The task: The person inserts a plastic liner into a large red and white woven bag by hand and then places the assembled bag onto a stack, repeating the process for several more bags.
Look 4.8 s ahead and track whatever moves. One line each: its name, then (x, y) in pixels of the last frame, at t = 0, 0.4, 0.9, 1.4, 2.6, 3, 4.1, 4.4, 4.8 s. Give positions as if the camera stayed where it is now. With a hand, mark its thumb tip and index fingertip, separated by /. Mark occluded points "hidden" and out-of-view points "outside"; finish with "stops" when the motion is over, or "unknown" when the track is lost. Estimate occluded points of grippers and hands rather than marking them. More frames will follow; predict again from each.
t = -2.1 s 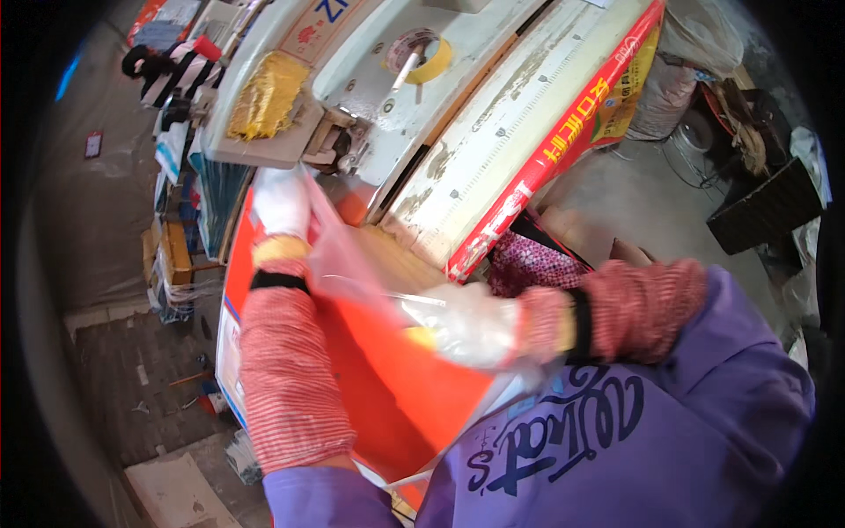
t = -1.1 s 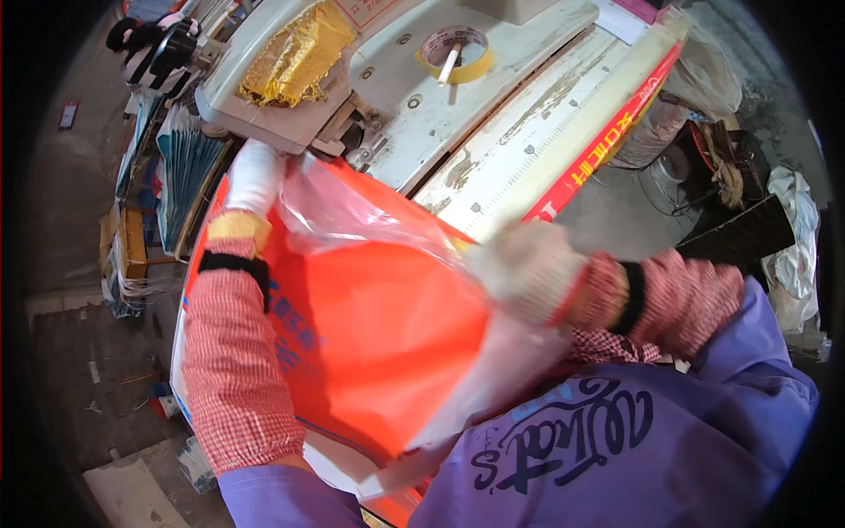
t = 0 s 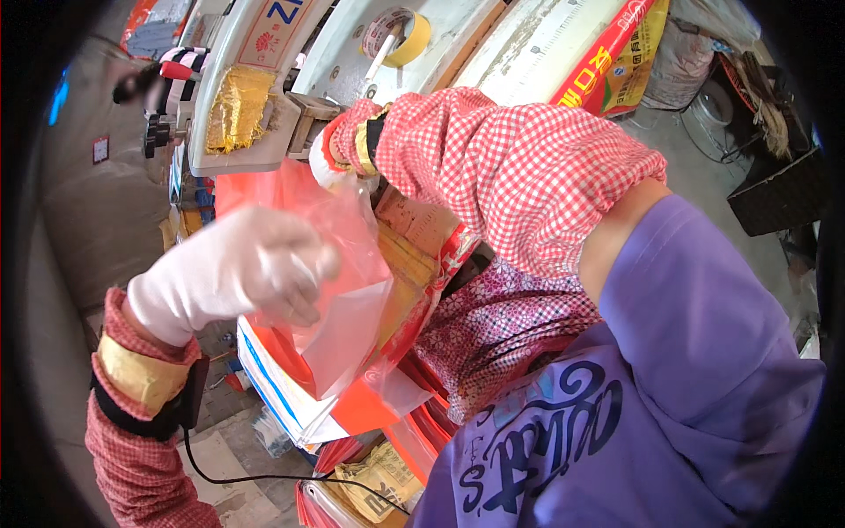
red and white woven bag with clear liner: (317, 251) (288, 273) (293, 292) (284, 286) (271, 262) (264, 249) (203, 308) (226, 302) (190, 304)
left hand: (342, 305)/(321, 320) (349, 442)/(342, 438) (430, 427)/(410, 412) (371, 434)/(359, 427) (455, 380)/(453, 364) (342, 385)/(322, 370) (177, 390)/(147, 380) (266, 365)/(246, 355) (168, 368)/(169, 367)
right hand: (325, 196)/(331, 195) (349, 230)/(353, 228) (358, 220)/(357, 207) (356, 218)/(357, 213) (323, 212)/(323, 204) (361, 212)/(361, 200) (292, 298)/(292, 288) (283, 257)/(283, 252) (281, 203)/(259, 191)

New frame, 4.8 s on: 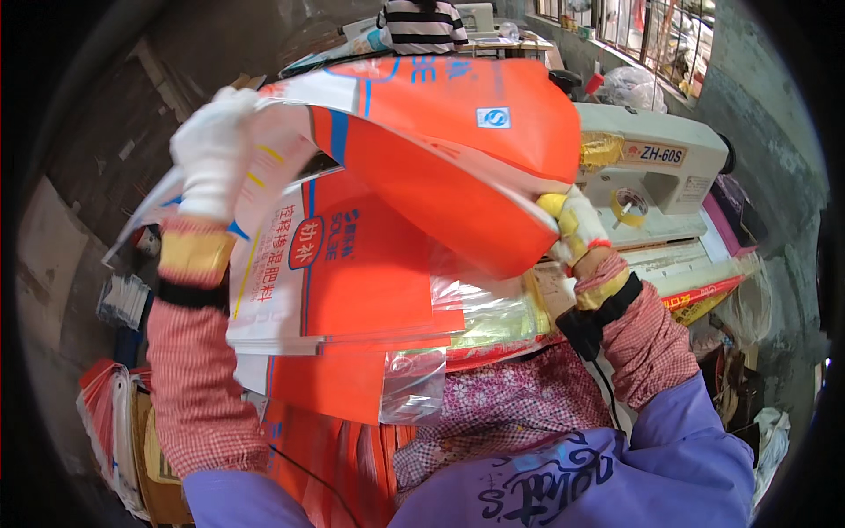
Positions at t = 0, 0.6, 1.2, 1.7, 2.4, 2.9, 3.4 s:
red and white woven bag with clear liner: (396, 132) (329, 337) (415, 336) (486, 351) (445, 380) (400, 385) (340, 456)
left hand: (247, 121)/(244, 123) (221, 377)/(218, 376) (394, 263)/(389, 236) (549, 270)/(524, 278) (497, 250)/(470, 253) (305, 409)/(284, 385) (361, 516)/(356, 501)
right hand: (543, 198)/(537, 175) (484, 332)/(472, 308) (531, 303)/(534, 300) unknown

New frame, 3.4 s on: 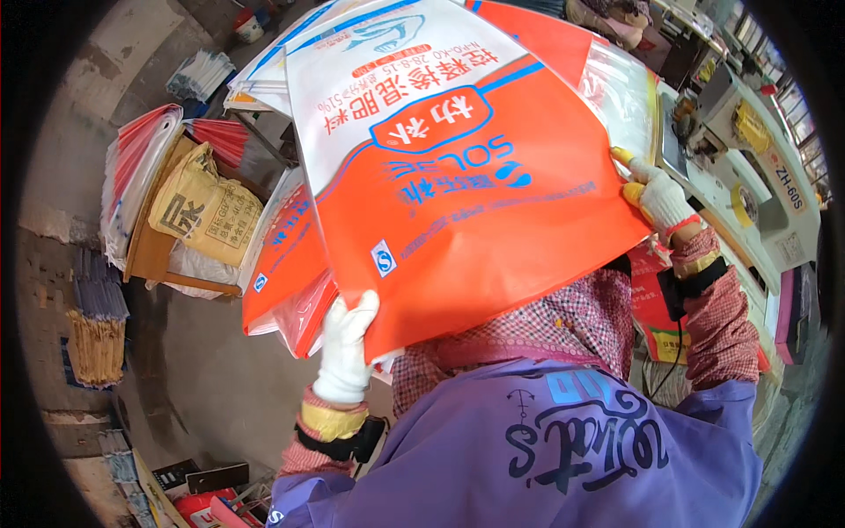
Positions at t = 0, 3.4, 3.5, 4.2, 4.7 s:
red and white woven bag with clear liner: (442, 165) (368, 237) stops
red and white woven bag with clear liner: (548, 40) (489, 62) (500, 59) (465, 76) (532, 102)
left hand: (369, 298)/(372, 280) (537, 175)/(543, 171) (547, 158)/(554, 153) outside outside
right hand: (625, 189)/(616, 157) (585, 34)/(578, 30) (587, 33)/(579, 31) (510, 115)/(503, 110) (590, 204)/(599, 191)

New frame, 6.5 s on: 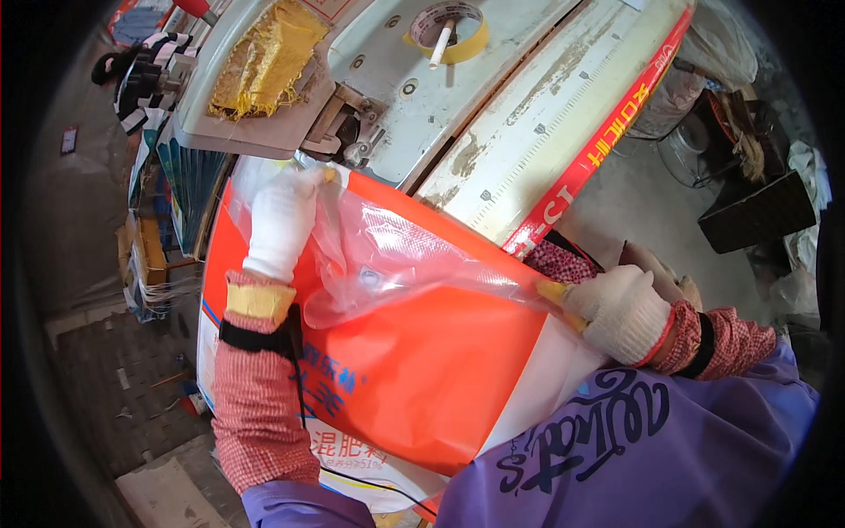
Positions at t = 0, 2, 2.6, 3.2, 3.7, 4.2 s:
red and white woven bag with clear liner: (389, 350) (293, 297) (266, 252) (285, 317) (301, 280) (211, 276)
left hand: (307, 183)/(316, 177) (495, 452)/(477, 439) (501, 406)/(480, 397) (554, 447)/(559, 425) (466, 472)/(474, 460) (360, 221)/(350, 220)
right hand: (547, 304)/(558, 295) (380, 230)/(366, 239) (357, 187)/(353, 200) (343, 197)/(343, 203) (382, 220)/(389, 222) (344, 194)/(338, 199)

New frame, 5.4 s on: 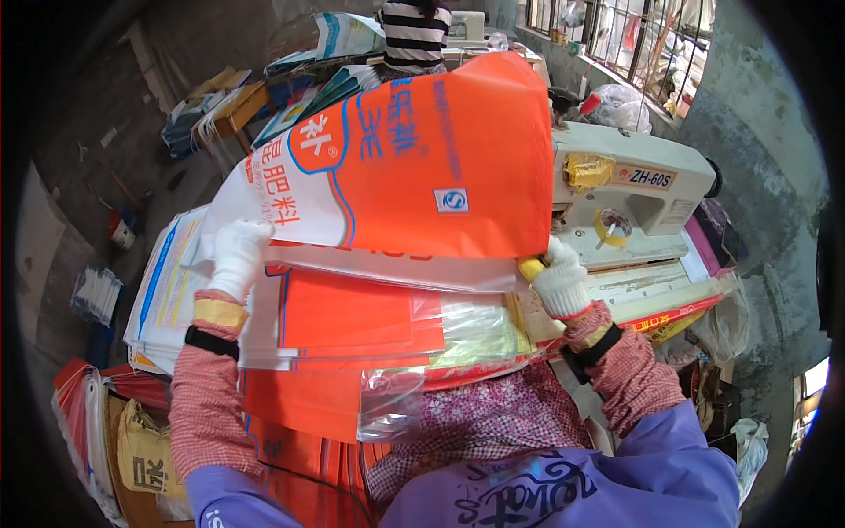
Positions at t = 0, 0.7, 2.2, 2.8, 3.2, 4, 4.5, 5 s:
red and white woven bag with clear liner: (383, 178) (302, 330) (227, 503) (280, 465) (324, 482) stops
red and white woven bag with clear liner: (330, 317) (330, 317) (330, 317) (330, 317) (330, 317) (318, 247) (326, 266) (314, 287)
left hand: (257, 239)/(262, 237) (167, 352)/(166, 353) outside outside (310, 464)/(303, 467) (407, 222)/(406, 232) (342, 198)/(338, 198) (378, 415)/(377, 420)
right hand: (524, 257)/(517, 237) (461, 188)/(463, 178) (272, 403)/(277, 396) (359, 392)/(352, 380) (346, 422)/(346, 414) (416, 237)/(422, 233) (374, 288)/(385, 251) (387, 226)/(394, 228)

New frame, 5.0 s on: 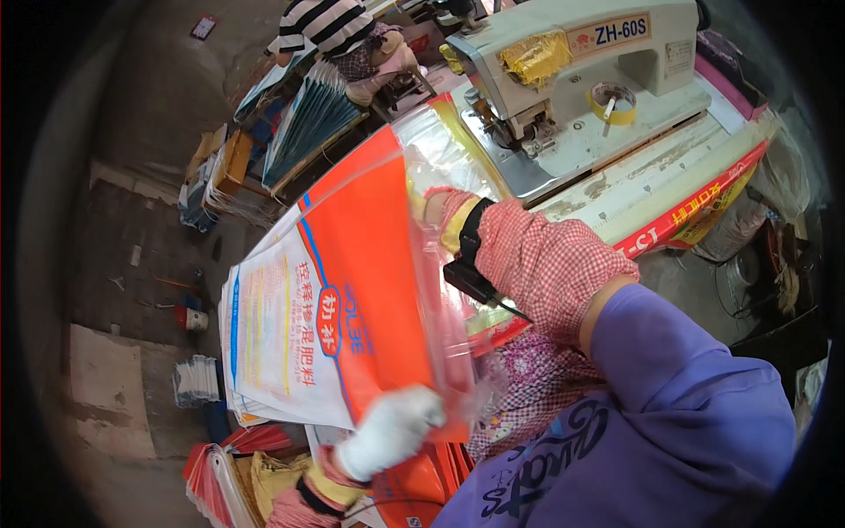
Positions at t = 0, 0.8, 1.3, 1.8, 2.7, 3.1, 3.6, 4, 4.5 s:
red and white woven bag with clear liner: (343, 297) (357, 326) (353, 298) (395, 292) (459, 327) (464, 321) (433, 271) (418, 268) (402, 251)
left hand: (421, 403)/(422, 408) (372, 179)/(378, 154) (326, 26)/(319, 18) (361, 41)/(346, 43) (465, 137)/(469, 133) (471, 137)/(475, 128) (410, 86)/(409, 85) (545, 179)/(547, 159) (584, 216)/(580, 223)
right hand: (384, 209)/(393, 207) (392, 295)/(372, 278) (487, 399)/(487, 389) (550, 230)/(544, 199) (611, 302)/(601, 288) (624, 293)/(613, 276) (545, 230)/(547, 230) (508, 180)/(508, 178) (524, 189)/(519, 176)

